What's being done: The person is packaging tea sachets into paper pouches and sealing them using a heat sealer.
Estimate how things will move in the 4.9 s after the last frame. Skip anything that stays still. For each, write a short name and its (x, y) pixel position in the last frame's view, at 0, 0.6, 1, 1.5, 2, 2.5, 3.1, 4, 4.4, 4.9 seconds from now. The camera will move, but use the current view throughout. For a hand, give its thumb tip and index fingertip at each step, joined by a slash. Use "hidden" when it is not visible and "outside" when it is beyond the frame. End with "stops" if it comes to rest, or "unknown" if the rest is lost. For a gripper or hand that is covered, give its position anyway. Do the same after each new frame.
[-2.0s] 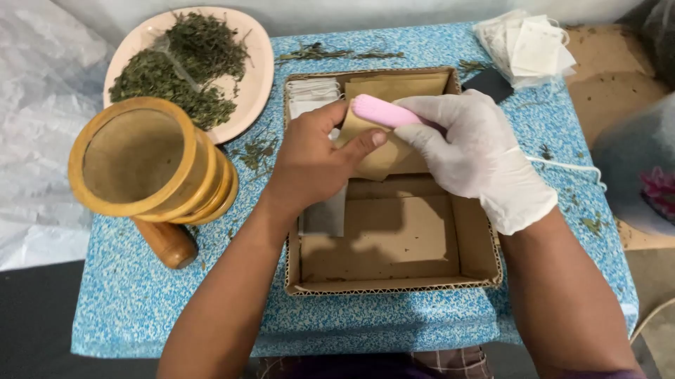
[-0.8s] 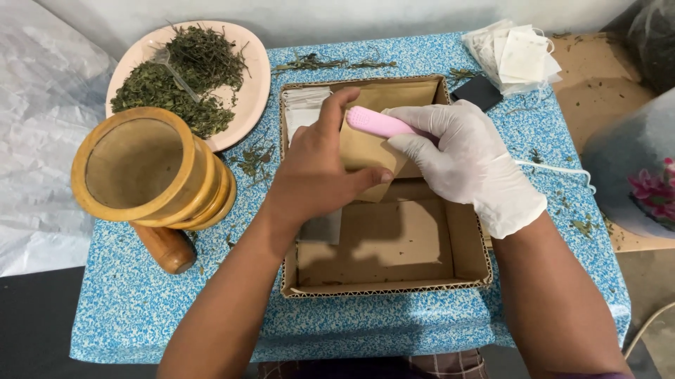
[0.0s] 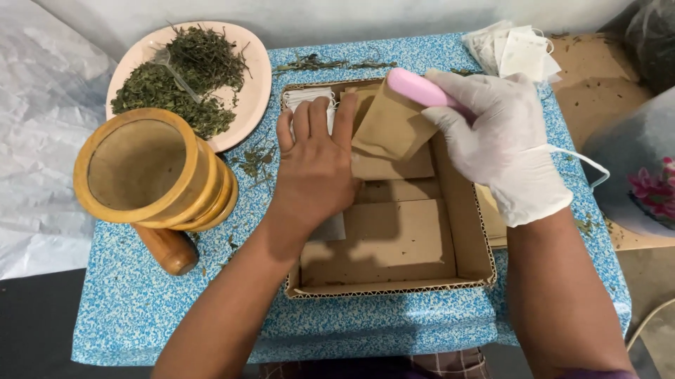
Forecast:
pink handheld heat sealer: (433, 95) (414, 117) (414, 120) (413, 124) (412, 126) (423, 119) (415, 125) (403, 125) (400, 127) (406, 119)
brown paper pouch: (394, 122) (383, 138) (382, 148) (382, 144) stops
left hand: (349, 172)/(349, 100) (391, 164)/(356, 99) (382, 148)/(379, 95) (388, 136)/(382, 100) (385, 137)/(379, 105) (383, 131)/(366, 89) (397, 145)/(383, 89) (396, 143)/(391, 90) (393, 144)/(384, 97) (391, 139)/(383, 92)
right hand: (432, 110)/(417, 86) (405, 134)/(402, 99) (401, 135)/(395, 106) (402, 134)/(397, 103) (401, 137)/(397, 105) (404, 137)/(402, 95) (403, 136)/(400, 103) (406, 119)/(423, 152) (399, 121)/(408, 149) (401, 115)/(406, 121)

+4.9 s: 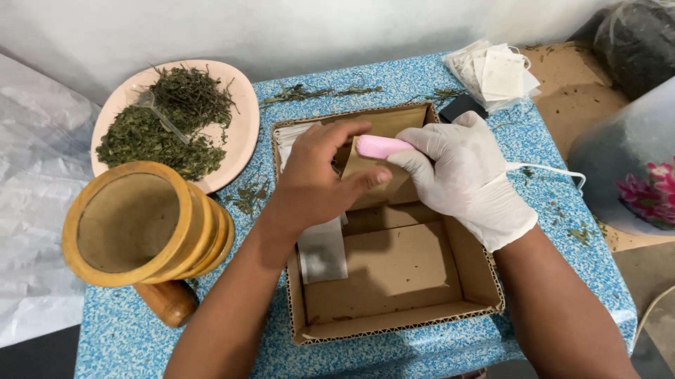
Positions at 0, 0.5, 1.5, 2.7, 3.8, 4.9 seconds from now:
left hand: (387, 176)/(373, 125) (375, 168)/(368, 143) (389, 178)/(373, 125) (377, 170)/(365, 126) (375, 173)/(355, 124) (381, 163)/(380, 149)
right hand: (393, 147)/(398, 151) (386, 153)/(408, 169) (382, 159)/(405, 167) (391, 155)/(395, 147) (392, 157)/(394, 145) (392, 166)/(395, 142)

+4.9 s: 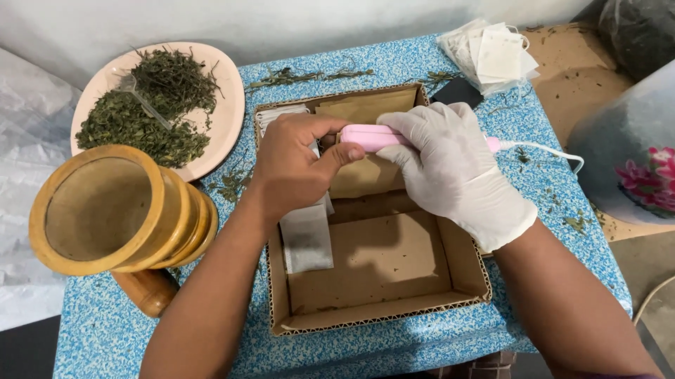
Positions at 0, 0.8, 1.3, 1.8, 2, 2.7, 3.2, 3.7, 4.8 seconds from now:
pink handheld heat sealer: (394, 138) (385, 144) (387, 144) (386, 145) (384, 145) (391, 144) (419, 112) (418, 117) (558, 146)
brown paper pouch: (367, 168) (363, 175) (363, 175) (364, 175) (363, 176) (370, 178) (359, 168) (355, 168) (351, 153)
left hand: (365, 146)/(366, 132) (370, 160)/(365, 138) (362, 161)/(364, 131) (363, 159)/(364, 135) (358, 154)/(364, 133) (364, 169)/(362, 121) (359, 160)/(354, 118) (350, 136)/(346, 102) (477, 163)/(485, 113)
right hand: (378, 150)/(382, 125) (374, 153)/(374, 134) (378, 153)/(373, 127) (376, 154)/(373, 128) (373, 152)/(372, 133) (377, 157)/(378, 125) (410, 129)/(403, 88) (403, 134)/(406, 89) (512, 170)/(507, 119)

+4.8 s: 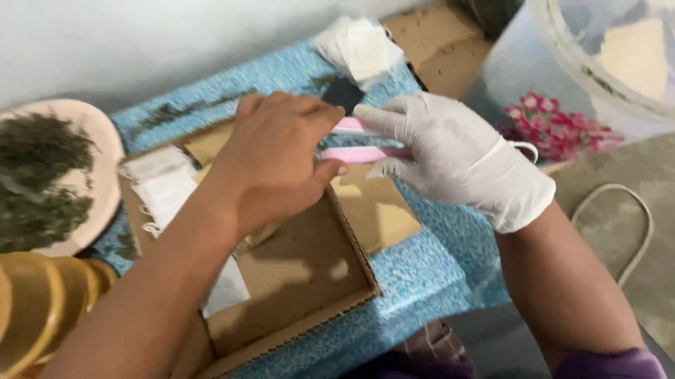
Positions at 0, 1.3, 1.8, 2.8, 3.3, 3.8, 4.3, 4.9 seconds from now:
pink handheld heat sealer: (382, 142) (433, 151) (445, 150) (449, 180) stops
brown paper pouch: (264, 232) (264, 232) (264, 232) (244, 197) (228, 157) (231, 152) (256, 152) (255, 151)
left hand: (342, 166)/(341, 115) (406, 142)/(405, 146) (408, 149)/(416, 131) (201, 206)/(204, 179) (218, 185)/(185, 162) (192, 170)/(217, 168) (206, 155)/(232, 162) (216, 155)/(225, 144)
right hand: (379, 163)/(358, 118) (423, 177)/(429, 139) (417, 167)/(457, 132) (273, 180)/(274, 179) (269, 137)/(261, 127) (287, 135)/(288, 124) (274, 150)/(262, 118) (285, 124)/(279, 128)

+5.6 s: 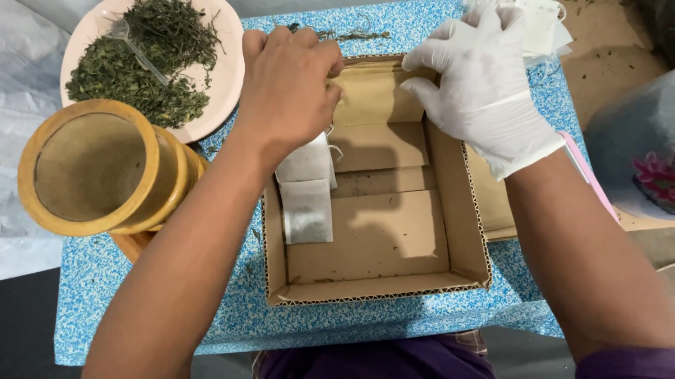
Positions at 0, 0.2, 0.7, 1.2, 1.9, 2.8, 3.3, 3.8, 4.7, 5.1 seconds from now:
white tea sachet: (307, 212) (307, 212) (307, 212) (307, 212) (307, 212) (307, 212) (307, 175) (359, 140) (367, 108) (365, 107)
left hand: (333, 89)/(332, 80) (343, 93)/(334, 68) (352, 110)/(331, 59) (347, 112)/(332, 58) (322, 108)/(305, 59) (315, 164)/(307, 169) (301, 157)/(292, 154) (351, 116)/(341, 124) (349, 97)/(349, 83) (362, 97)/(351, 78)
right hand: (408, 82)/(408, 72) (398, 87)/(411, 68) (384, 111)/(396, 53) (386, 110)/(398, 55) (394, 110)/(399, 54) (346, 207)/(328, 197) (354, 193)/(353, 184) (360, 134)/(354, 98) (395, 102)/(393, 78) (393, 108)/(392, 73)

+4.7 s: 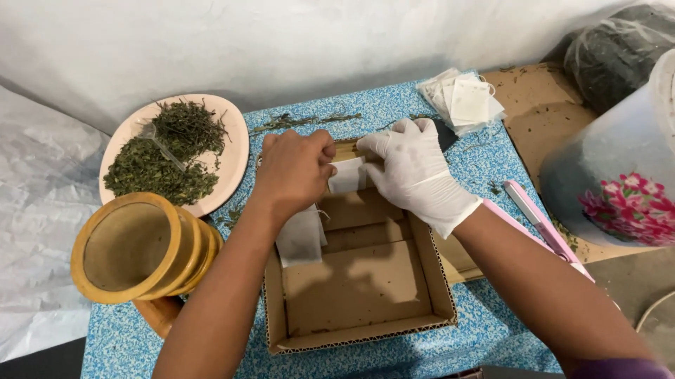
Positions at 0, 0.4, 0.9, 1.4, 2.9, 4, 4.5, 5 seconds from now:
pink handheld heat sealer: (536, 228) (536, 228) (536, 228) (536, 228) (536, 228) (531, 219) (417, 166) (381, 144)
left hand: (330, 171)/(329, 160) (339, 172)/(329, 158) (347, 195)/(331, 179) (340, 193)/(329, 178) (357, 194)/(352, 177) (492, 208)/(514, 189) (376, 184)/(381, 137) (329, 192)/(320, 174)
right hand: (368, 170)/(365, 152) (367, 175)/(362, 150) (376, 188)/(368, 161) (382, 189)/(378, 161) (405, 192)/(401, 171) (514, 235)/(534, 202) (409, 189)/(407, 127) (379, 163)/(376, 122)

